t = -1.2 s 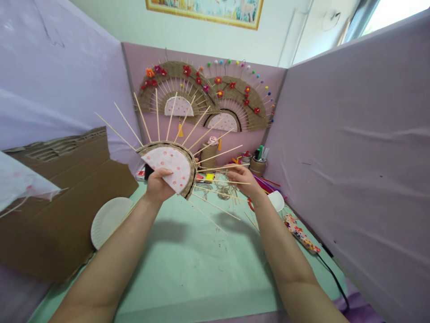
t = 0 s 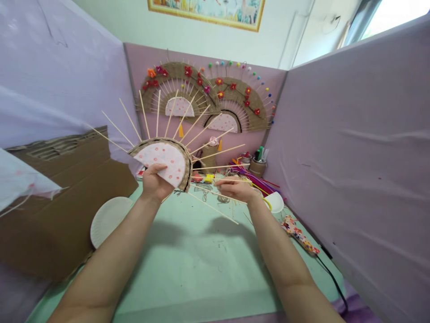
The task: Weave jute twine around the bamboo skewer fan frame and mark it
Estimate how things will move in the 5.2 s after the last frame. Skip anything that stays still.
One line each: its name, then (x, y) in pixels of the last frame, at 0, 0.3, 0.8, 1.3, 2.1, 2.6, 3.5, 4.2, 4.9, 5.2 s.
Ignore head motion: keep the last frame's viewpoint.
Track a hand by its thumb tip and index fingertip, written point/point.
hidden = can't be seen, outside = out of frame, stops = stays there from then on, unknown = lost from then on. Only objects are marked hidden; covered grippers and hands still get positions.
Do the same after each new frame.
cardboard fan frame with bamboo skewers: (170, 164) (170, 164) (171, 164) (165, 162) (167, 163) (177, 167) (176, 164) (164, 159) (194, 174) (192, 176)
jute twine: (224, 196) (207, 195) (208, 195) (223, 195) (229, 196) (220, 202) (217, 198) (225, 203) (224, 204) (222, 204)
right hand: (221, 187)/(215, 187) (200, 208)/(194, 213) (202, 206)/(196, 212) (227, 192)/(225, 191) (243, 180)/(240, 184) (203, 220)/(202, 225) (218, 213)/(217, 215) (230, 204)/(230, 205) (228, 194)/(228, 197) (226, 203)/(222, 194)

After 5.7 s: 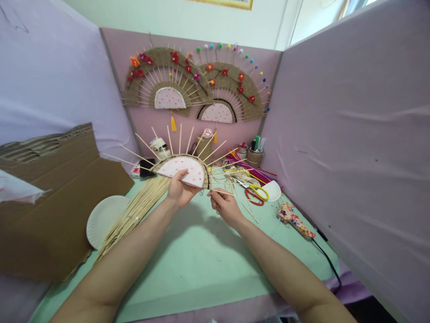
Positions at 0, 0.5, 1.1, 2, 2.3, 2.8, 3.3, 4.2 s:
cardboard fan frame with bamboo skewers: (183, 170) (186, 171) (185, 173) (188, 169) (187, 168) (167, 157) (171, 161) (191, 169)
jute twine: (216, 196) (218, 195) (219, 199) (222, 198) (222, 198) (227, 193) (231, 192) (233, 193)
left hand: (190, 171)/(195, 164) (201, 178)/(202, 169) (211, 182)/(209, 182) (209, 186)/(213, 183) (208, 186)/(209, 183) (189, 174)/(191, 170) (192, 175)/(192, 172) (208, 187)/(210, 184)
right hand: (212, 191)/(209, 195) (214, 192)/(212, 194) (215, 193)/(212, 195) (225, 186)/(226, 189) (224, 187)/(226, 190) (232, 186)/(231, 186) (241, 181)/(244, 176) (239, 182)/(240, 182)

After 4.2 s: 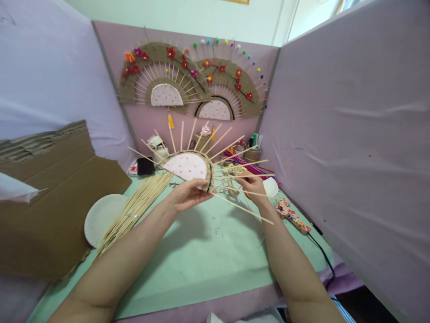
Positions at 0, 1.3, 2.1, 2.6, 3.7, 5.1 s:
cardboard fan frame with bamboo skewers: (189, 167) (177, 157) (190, 166) (216, 185) (198, 167) (209, 179)
jute twine: (231, 189) (234, 185) (238, 191) (240, 192) (241, 190) (236, 186)
left hand: (206, 184)/(208, 181) (190, 177)/(196, 175) (199, 187)/(203, 186) (223, 205)/(232, 203) (201, 190)/(215, 180) (206, 198)/(222, 192)
right hand: (236, 179)/(237, 179) (237, 179)/(237, 180) (240, 173)/(242, 174) (242, 172)/(243, 174) (245, 171)/(246, 174) (241, 172)/(241, 173)

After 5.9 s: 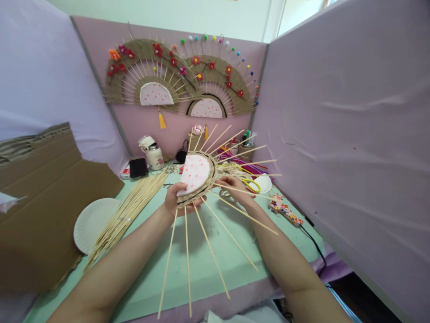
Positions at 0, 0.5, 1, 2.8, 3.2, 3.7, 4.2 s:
cardboard fan frame with bamboo skewers: (198, 175) (160, 152) (153, 153) (121, 144) (126, 147) (178, 161) (195, 172)
jute twine: (225, 191) (220, 198) (246, 176) (242, 176) (244, 176) (223, 178) (222, 184)
left hand: (186, 186)/(209, 178) (152, 169)/(169, 145) (151, 166)/(157, 154) (122, 160)/(129, 148) (129, 160)/(139, 150) (170, 178)/(186, 169) (184, 189)/(200, 184)
right hand: (219, 181)/(218, 183) (219, 190)/(217, 193) (256, 163)/(252, 172) (262, 168)/(262, 166) (270, 166)/(265, 163) (229, 167)/(228, 163) (213, 180)/(213, 181)

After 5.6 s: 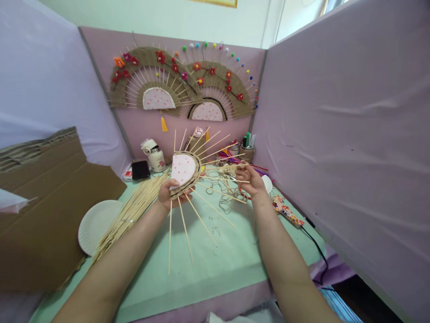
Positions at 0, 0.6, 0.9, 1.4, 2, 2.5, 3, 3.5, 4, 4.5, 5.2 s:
cardboard fan frame with bamboo skewers: (185, 171) (185, 173) (189, 175) (211, 191) (198, 180) (200, 183) (198, 185) (194, 190) (182, 191) hidden hidden
jute twine: (227, 196) (232, 197) (232, 197) (233, 187) (227, 193) (222, 189) (223, 194) (224, 197) (230, 193) (235, 193) (236, 196)
left hand: (178, 184)/(196, 172) (178, 185)/(195, 174) (181, 189)/(200, 178) (201, 213)/(219, 210) (188, 196)/(211, 190) (188, 198)/(209, 194) (189, 203)/(204, 199) (189, 184)/(200, 182) (183, 189)/(192, 186) unknown
right hand: (245, 163)/(244, 163) (259, 159)/(262, 159) (252, 161)/(256, 158) (239, 166)/(242, 161) (230, 175)/(229, 175) (220, 172)/(215, 170) (216, 179)/(217, 179) (210, 182)/(211, 183) (220, 181)/(221, 177) (231, 175)/(233, 170) (238, 169)/(241, 166)

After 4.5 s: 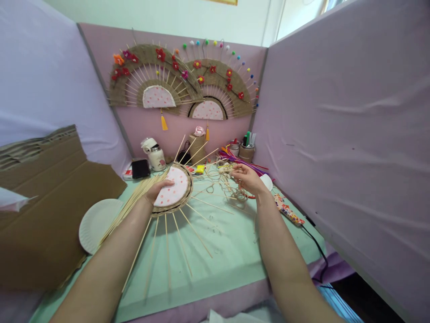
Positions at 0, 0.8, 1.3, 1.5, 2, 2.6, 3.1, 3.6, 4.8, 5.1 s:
cardboard fan frame with bamboo skewers: hidden hidden hidden hidden (184, 193) (208, 207) (199, 201) (199, 205) (195, 205) (194, 205)
jute twine: (236, 192) (237, 195) (237, 195) (237, 195) (234, 186) (224, 177) (223, 180) (222, 181) (234, 178) (244, 182)
right hand: (232, 174)/(233, 169) (239, 168)/(241, 165) (243, 170)/(244, 167) (244, 171)/(245, 167) (239, 173)/(241, 170) (218, 174)/(220, 175) (221, 174)/(223, 173) (221, 173)/(223, 173) (240, 168)/(240, 166) (244, 161)/(247, 163)

